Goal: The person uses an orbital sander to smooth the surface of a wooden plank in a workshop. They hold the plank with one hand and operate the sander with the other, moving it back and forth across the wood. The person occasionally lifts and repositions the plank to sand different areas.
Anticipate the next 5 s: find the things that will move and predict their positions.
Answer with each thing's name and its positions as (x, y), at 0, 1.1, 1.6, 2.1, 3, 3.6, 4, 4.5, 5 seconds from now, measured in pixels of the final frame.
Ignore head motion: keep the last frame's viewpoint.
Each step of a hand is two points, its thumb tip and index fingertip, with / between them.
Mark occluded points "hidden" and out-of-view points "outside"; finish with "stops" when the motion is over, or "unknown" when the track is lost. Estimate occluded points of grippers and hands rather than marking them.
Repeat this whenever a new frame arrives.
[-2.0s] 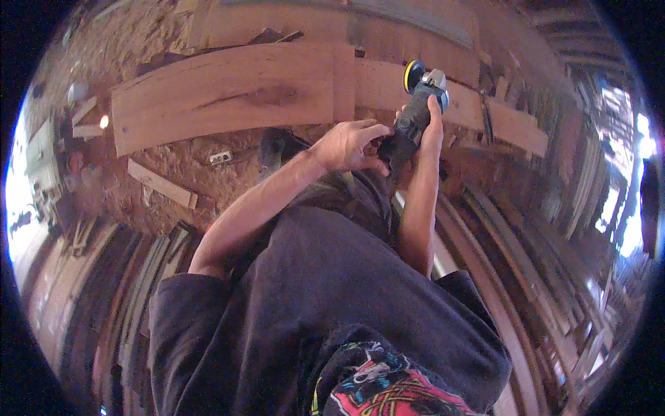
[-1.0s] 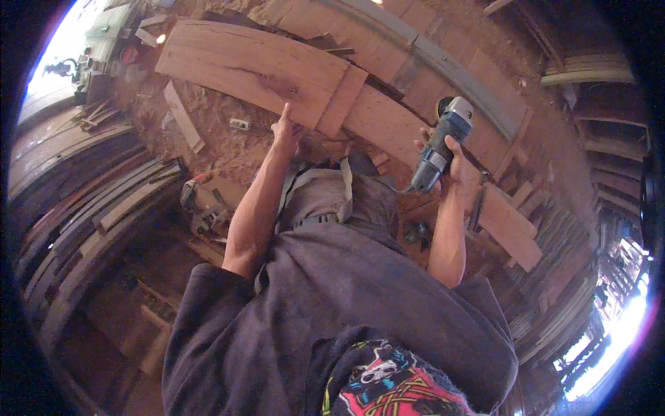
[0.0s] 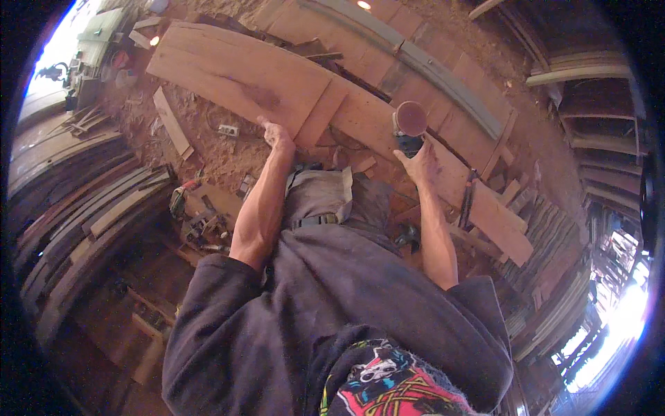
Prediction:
angle grinder with sanding disc: (410, 144) (364, 140) stops
wide knotty wooden plank with tenon end: (249, 76) (211, 88) (178, 107) (179, 114) (172, 120) (183, 101) (184, 93) (186, 102) (191, 72)
left hand: (257, 117)/(278, 122) (225, 128)/(254, 125) (214, 127)/(245, 100) (224, 133)/(251, 113) (228, 138)/(238, 136) (195, 136)/(214, 117) (189, 128)/(214, 122) (171, 155)/(187, 140) (166, 110)/(178, 95)
right hand: (396, 152)/(424, 132) (282, 113)/(291, 111) (232, 160)/(229, 133) (232, 180)/(221, 152) (264, 183)/(257, 162) (225, 169)/(231, 109) (232, 97)/(237, 49) (281, 84)/(270, 63) (313, 59)/(283, 57)

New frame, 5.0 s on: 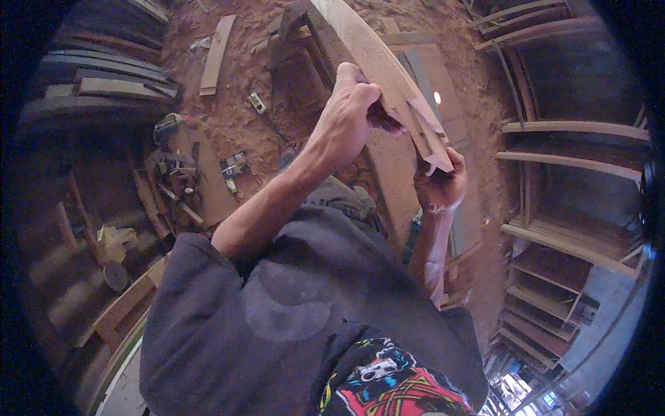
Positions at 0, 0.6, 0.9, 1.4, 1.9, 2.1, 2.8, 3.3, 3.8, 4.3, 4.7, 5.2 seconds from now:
angle grinder with sanding disc: (414, 237) (414, 237) (414, 237) (414, 237) (430, 229) (431, 227) (437, 163) (453, 196) (430, 193) (411, 190) (410, 191) (408, 200)
wide knotty wooden plank with tenon end: (382, 68) (398, 66) (373, 76) (348, 91) (344, 95) (349, 87) (329, 112) stops
left hand: (371, 81)/(375, 78) (383, 80)/(387, 76) (361, 114)/(365, 112) (347, 135)/(341, 141) (349, 138)/(334, 139) (351, 130)/(336, 131) (405, 229)/(400, 195) (404, 233)/(423, 208) (352, 220)/(340, 198) (301, 246)/(290, 245) (298, 237)/(290, 236) (290, 243)/(282, 241)
right hand: (452, 152)/(441, 133) (455, 152)/(443, 133) (451, 158)/(438, 139) (411, 201)/(421, 196) (404, 229)/(427, 232) (409, 227)/(427, 227) (436, 174)/(433, 174) (430, 188)/(424, 190) (390, 198)/(405, 180) (375, 199)/(388, 181) stops

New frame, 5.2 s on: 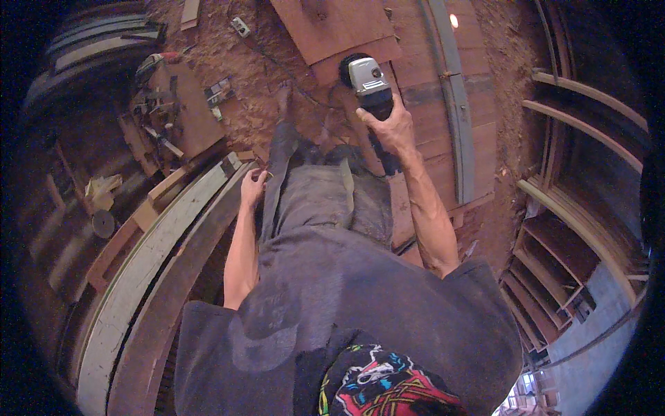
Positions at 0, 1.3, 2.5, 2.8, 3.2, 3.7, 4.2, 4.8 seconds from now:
angle grinder with sanding disc: (375, 102) (325, 119) (323, 117) (330, 116) (338, 114) (313, 119) (346, 103) (386, 90)
left hand: (266, 172)/(260, 169) (261, 175)/(253, 172) (254, 181)/(249, 178) (251, 182)/(245, 180) (254, 180)/(250, 178) (256, 178)/(251, 176) stops
right hand: (359, 111)/(380, 101) (312, 135)/(336, 114) (310, 131)/(334, 114) (318, 125)/(345, 113) (325, 125)/(350, 112) (304, 135)/(327, 113) (334, 118)/(357, 96) (371, 96)/(393, 89)

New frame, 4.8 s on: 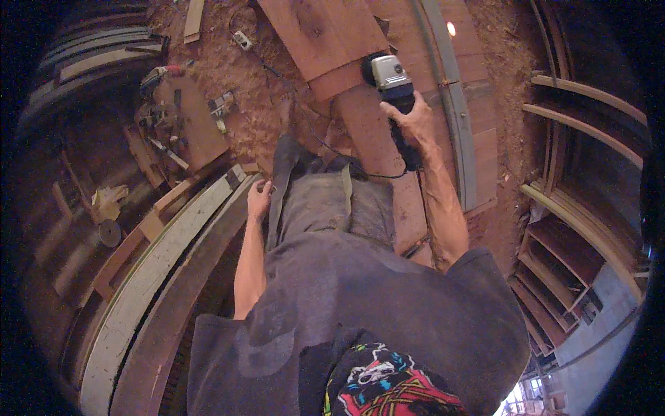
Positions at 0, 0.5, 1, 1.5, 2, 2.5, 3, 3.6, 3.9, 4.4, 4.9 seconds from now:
angle grinder with sanding disc: (397, 99) (380, 113) (395, 108) (443, 133) (445, 151) (451, 148) (456, 154) (459, 159) (454, 162) (398, 128) (336, 129)
wide knotty wooden plank with tenon end: (318, 26) (318, 26) (318, 26) (305, 18) (241, 11) (278, 21) (270, 23) (289, 37) (301, 35) (346, 34) (337, 45)
left hand: (271, 182)/(266, 182) (277, 177)/(270, 175) (282, 145)/(276, 143) (311, 70)/(305, 75) (230, 94)/(212, 88) (277, 98)/(272, 83) (282, 95)/(279, 74) (249, 61)/(248, 74) (274, 64)/(277, 82) (311, 53)/(303, 53) (304, 56)/(302, 57)
right hand: (383, 104)/(403, 97) (367, 127)/(389, 110) (381, 116)/(400, 107) (442, 124)/(442, 125) (447, 142)/(447, 140) (455, 140)/(451, 139) (463, 144)/(458, 147) (464, 149)/(460, 151) (460, 152)/(458, 153) (385, 142)/(403, 130) (328, 149)/(348, 124)

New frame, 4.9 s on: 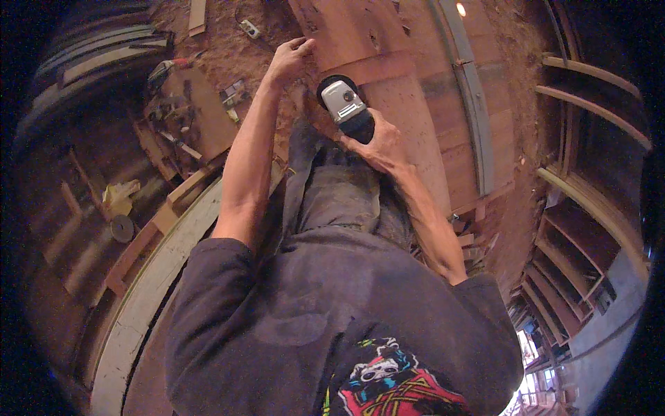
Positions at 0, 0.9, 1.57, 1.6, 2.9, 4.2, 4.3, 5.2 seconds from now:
angle grinder with sanding disc: (352, 118) (417, 104) (432, 108) (440, 108) (440, 107) (432, 103) (399, 106) (349, 116)
left hand: (313, 40)/(312, 41) (312, 39)/(311, 39) (269, 159)/(265, 161) (272, 159)/(268, 161) (282, 143)/(279, 142) (283, 148)/(279, 147) (283, 149)/(278, 148) (281, 154)/(278, 153)
right hand: (344, 139)/(365, 111) (399, 112)/(418, 105) (415, 113)/(429, 109) (418, 111)/(431, 108) (418, 110)/(430, 112) (412, 108)/(425, 109) (385, 119)/(408, 108) (338, 136)/(362, 111)

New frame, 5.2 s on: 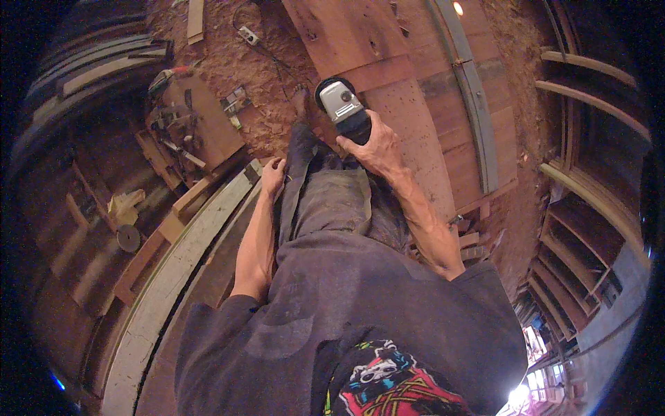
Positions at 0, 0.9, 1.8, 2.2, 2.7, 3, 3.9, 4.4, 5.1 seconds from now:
angle grinder with sanding disc: (350, 119) (361, 116) (330, 120) (304, 133) (306, 135) (305, 134) (314, 132) (348, 123) (426, 140)
left hand: (284, 159)/(281, 158) (266, 166)/(263, 164) (267, 166)/(265, 165) (265, 171)/(263, 170) (265, 168)/(263, 167) (265, 168)/(264, 166) (265, 164)/(263, 163) (265, 164)/(262, 162) (373, 195)/(389, 157)
right hand: (340, 139)/(362, 113) (343, 128)/(367, 110) (321, 139)/(345, 117) (298, 154)/(317, 127) (299, 154)/(318, 128) (299, 153)/(320, 126) (304, 152)/(328, 125) (334, 136)/(358, 116) (447, 126)/(426, 124)

